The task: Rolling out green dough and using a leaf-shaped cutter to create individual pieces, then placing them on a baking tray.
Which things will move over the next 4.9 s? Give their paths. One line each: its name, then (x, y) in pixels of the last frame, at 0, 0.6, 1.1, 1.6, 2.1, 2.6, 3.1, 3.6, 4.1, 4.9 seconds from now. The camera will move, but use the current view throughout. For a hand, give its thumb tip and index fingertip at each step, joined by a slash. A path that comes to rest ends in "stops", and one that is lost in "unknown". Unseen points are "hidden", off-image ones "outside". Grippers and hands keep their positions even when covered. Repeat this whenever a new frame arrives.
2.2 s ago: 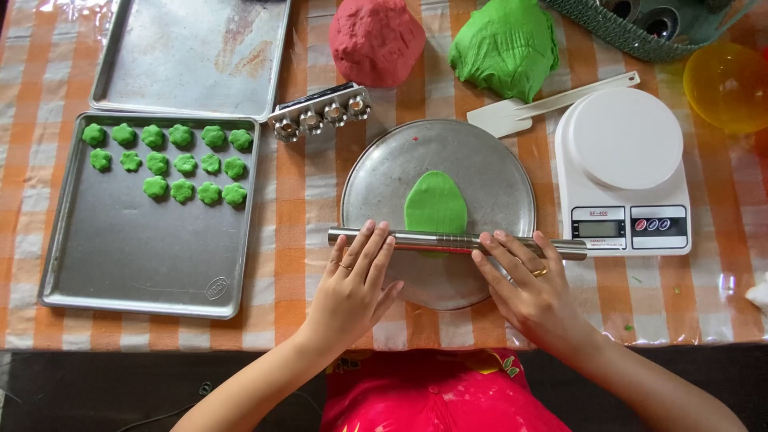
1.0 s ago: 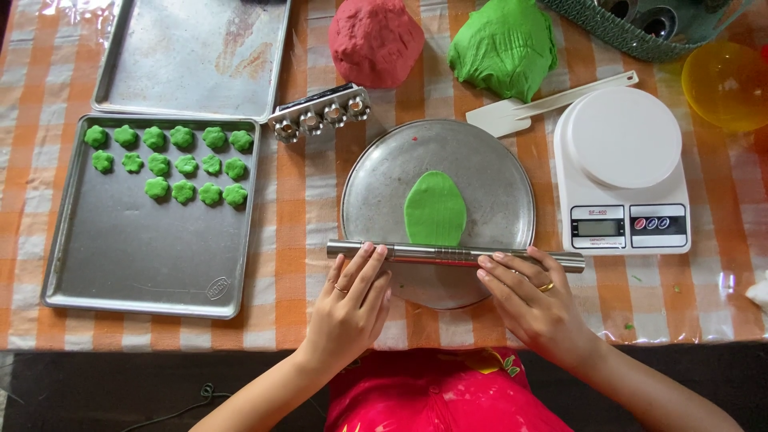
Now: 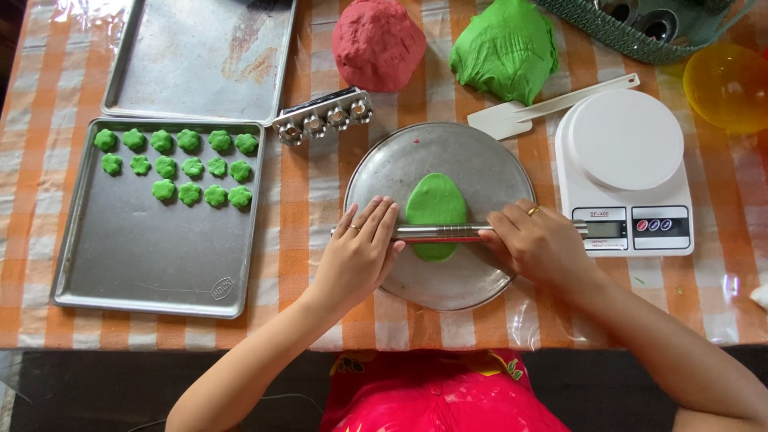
steel rolling pin: (460, 233) (460, 224) (461, 215) (456, 208) (455, 203) (454, 196) (456, 188) (454, 182) (455, 174) (454, 161)
left hand: (406, 242)/(396, 208) (413, 224)/(382, 224) (405, 212)/(379, 212) (403, 189)/(380, 194) (404, 191)/(388, 189) (408, 173)/(394, 176) (412, 157)/(395, 168) (418, 165)/(404, 170) (415, 148)/(401, 159) (415, 120)/(396, 144)
right hand: (483, 234)/(491, 219) (484, 222)/(507, 225) (483, 196)/(507, 207) (480, 192)/(502, 217) (477, 190)/(496, 204) (470, 184)/(491, 196) (461, 174)/(486, 186) (457, 165)/(487, 176) (460, 154)/(487, 168) (457, 139)/(484, 152)

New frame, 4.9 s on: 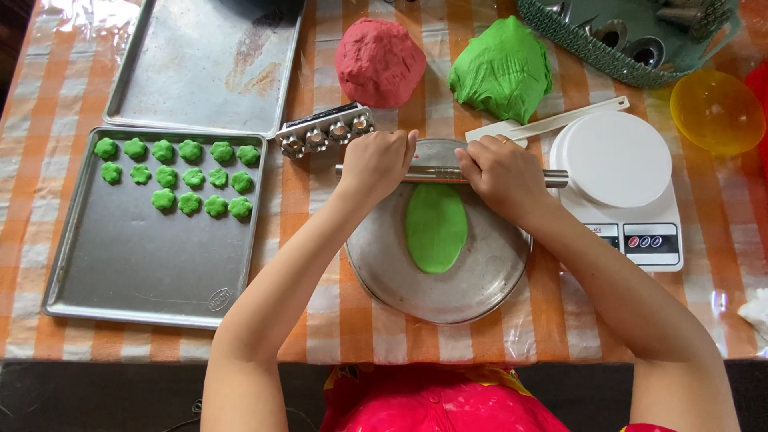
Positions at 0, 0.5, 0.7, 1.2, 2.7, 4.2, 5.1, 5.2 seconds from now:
steel rolling pin: (451, 175) (449, 167) (459, 187) (464, 210) (462, 242) (459, 262) (463, 269) (463, 274)
left hand: (414, 136)/(394, 158) (420, 126)/(393, 159) (412, 173)/(387, 182) (407, 210)/(395, 194) (406, 297)/(394, 240) (407, 279)/(397, 255) (399, 287)/(400, 248) (399, 299)/(401, 259)
right hand: (455, 155)/(481, 167) (455, 127)/(484, 162) (467, 150)/(493, 181) (454, 219)/(483, 192) (455, 301)/(471, 234) (511, 288)/(477, 270) (480, 285)/(486, 265) (483, 291)/(488, 272)

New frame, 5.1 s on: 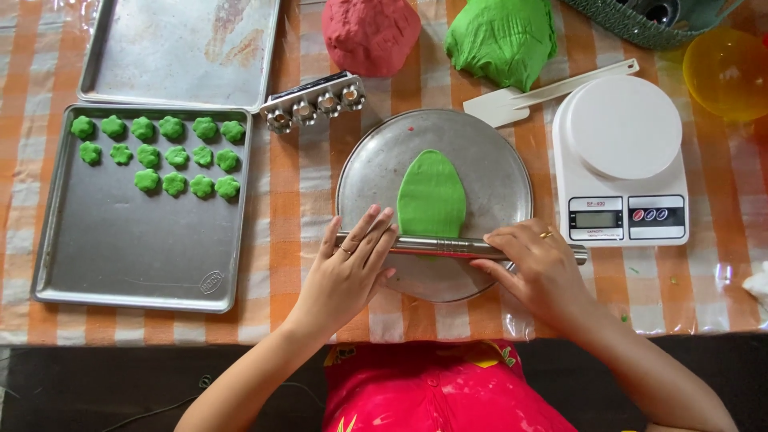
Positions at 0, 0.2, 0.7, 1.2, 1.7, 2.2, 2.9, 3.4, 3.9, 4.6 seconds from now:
steel rolling pin: (461, 247) (461, 253) (462, 261) (456, 293) (460, 247) (457, 219) (459, 194) (462, 178) (460, 163) (449, 149)
left hand: (394, 267)/(395, 227) (395, 280)/(396, 239) (384, 289)/(393, 258) (368, 290)/(385, 279) (389, 253)/(395, 230) (403, 215)/(391, 165) (405, 165)/(395, 141) (393, 138)/(384, 135) (388, 113)/(382, 109) (409, 54)/(411, 48)
right hand: (478, 264)/(484, 243) (481, 270)/(487, 250) (492, 281)/(490, 264) (500, 302)/(483, 288) (511, 256)/(506, 239) (498, 236)/(491, 206) (506, 168)/(518, 188) (507, 131)/(520, 147) (514, 103)/(530, 114) (480, 176)/(486, 157)

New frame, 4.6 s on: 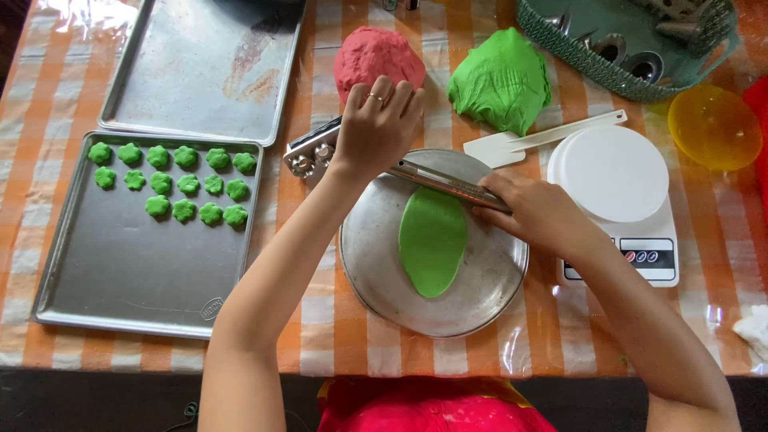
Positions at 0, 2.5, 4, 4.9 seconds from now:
round metal plate: (433, 241) (406, 238) (429, 249) (429, 249)
flat oval of green dough: (432, 241) (406, 234) (432, 244) (432, 244)
metal multi-shape cutter with black handle: (323, 146) (323, 146) (342, 136) (581, 141)
left hand: (413, 99)/(415, 94) (443, 324)/(345, 246) (341, 166)/(312, 151) (365, 274)/(364, 266)
right hand: (478, 211)/(484, 193) (697, 183)/(711, 166) (495, 172)/(504, 155) (640, 135)/(615, 147)

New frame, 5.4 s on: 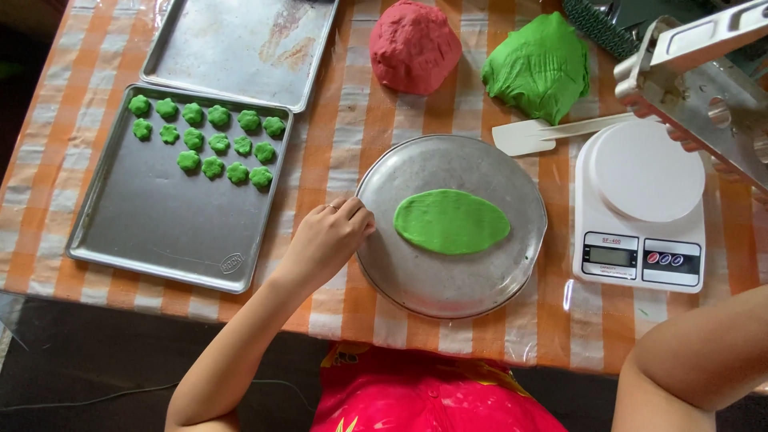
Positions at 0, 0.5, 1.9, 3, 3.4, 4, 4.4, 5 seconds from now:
metal multi-shape cutter with black handle: (665, 115) (718, 102) (468, 220) (459, 223) (459, 222) (459, 223) (461, 225) (454, 225)
left hand: (370, 227)/(365, 225) (357, 63)/(370, 58) (462, 225)/(462, 213) (443, 223)/(445, 211) (443, 224)/(445, 213) (443, 224)/(445, 213) (442, 224)/(443, 214) (420, 224)/(424, 219)

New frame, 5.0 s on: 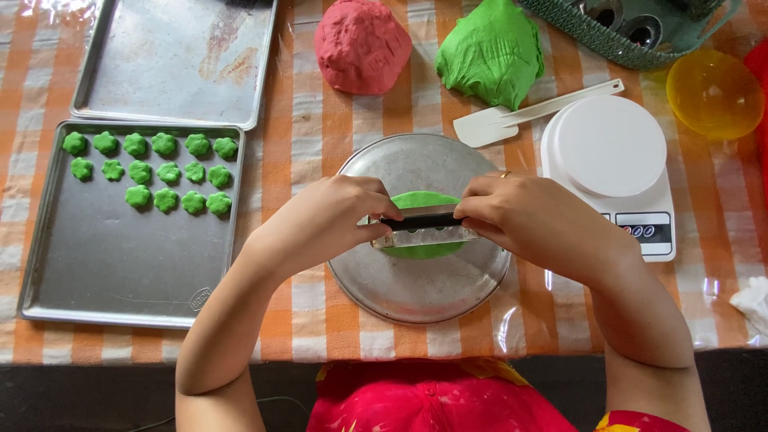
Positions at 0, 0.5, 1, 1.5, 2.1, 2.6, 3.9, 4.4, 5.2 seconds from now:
metal multi-shape cutter with black handle: (424, 227) (425, 226) (425, 226) (425, 224) (430, 225) (435, 225) (432, 227) (405, 231) (420, 226)
left hand: (389, 230)/(393, 224) (389, 229)/(391, 224) (388, 227)/(390, 225) (386, 225)/(388, 226) (381, 223)/(387, 224) (473, 191)/(462, 184) (471, 167)/(484, 151) (187, 194)/(180, 188) (443, 149)/(440, 127)
right hand: (475, 226)/(460, 224) (485, 225)/(466, 226) (486, 222)/(471, 227) (488, 221)/(471, 228) (497, 218)/(475, 221) (508, 178)/(495, 164) (469, 157)/(454, 110) (420, 187)/(413, 87) (422, 184)/(419, 155)

